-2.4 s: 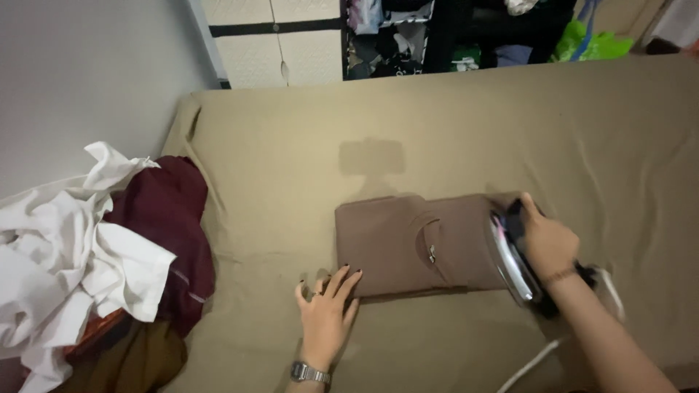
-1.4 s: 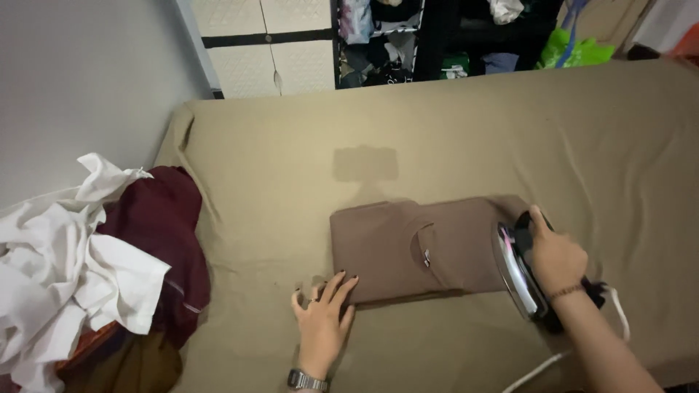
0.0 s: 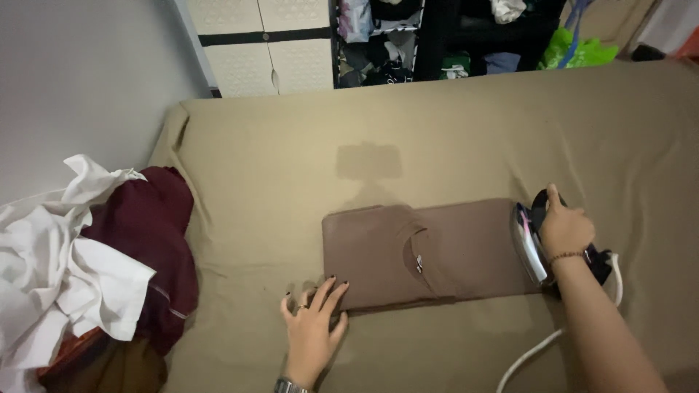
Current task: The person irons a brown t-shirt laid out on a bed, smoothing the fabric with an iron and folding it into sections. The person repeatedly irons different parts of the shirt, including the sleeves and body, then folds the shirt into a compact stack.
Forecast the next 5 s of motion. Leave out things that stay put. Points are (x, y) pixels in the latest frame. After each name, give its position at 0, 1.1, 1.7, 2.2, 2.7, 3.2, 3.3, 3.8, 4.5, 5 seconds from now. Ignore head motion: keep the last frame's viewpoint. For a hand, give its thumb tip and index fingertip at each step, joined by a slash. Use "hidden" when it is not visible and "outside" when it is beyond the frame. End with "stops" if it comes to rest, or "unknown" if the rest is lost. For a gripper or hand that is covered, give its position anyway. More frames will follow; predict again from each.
brown t-shirt: (422, 254) (422, 254) (437, 250) (408, 257) (417, 257) (427, 257) (419, 253) stops
black and silver iron: (549, 247) (654, 271) (664, 271) (664, 272) (660, 269) (664, 270) (667, 268) (666, 267) (604, 243) (462, 267)
left hand: (346, 315)/(345, 285) (336, 301)/(326, 286) (341, 266)/(333, 274) (359, 242)/(347, 251) (469, 265)/(477, 253) (448, 239)/(436, 217) (442, 249)/(426, 224) (506, 287)/(485, 249) (422, 337)/(417, 297) (383, 318)/(373, 300)
right hand: (554, 215)/(554, 192) outside outside outside (693, 279)/outside (694, 282)/outside outside outside (620, 248)/(617, 261) (438, 252)/(457, 251)

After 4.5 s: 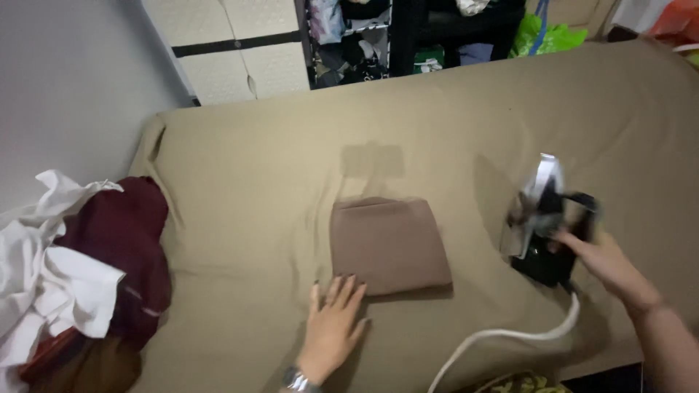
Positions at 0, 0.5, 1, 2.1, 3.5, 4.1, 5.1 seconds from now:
black and silver iron: (547, 227) (402, 253) (404, 260) (402, 262) (393, 274) (423, 271) (438, 295)
left hand: (369, 320)/(366, 284) (338, 304)/(329, 288) (333, 303)/(324, 306) (332, 307)/(314, 300) (329, 307)/(325, 313) (326, 306)/(322, 306) (331, 311)/(345, 287)
right hand: (559, 231)/(560, 243) (379, 240)/(399, 239) (374, 252)/(399, 250) (388, 251)/(393, 249) (381, 261)/(387, 264) (409, 263)/(415, 251) (438, 264)/(444, 227)

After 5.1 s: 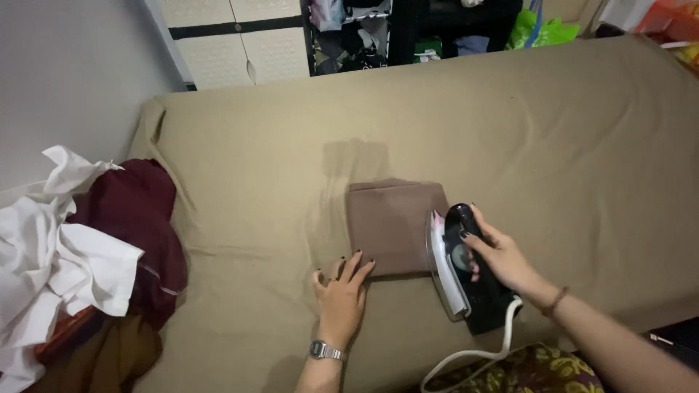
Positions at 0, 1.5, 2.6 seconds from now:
black and silver iron: (466, 267) (481, 247) (426, 221)
left hand: (359, 287)/(372, 264) (360, 288)/(372, 265) (359, 283)/(352, 274)
right hand: (467, 238)/(470, 204) (485, 214)/(485, 188) (411, 183)/(413, 165)

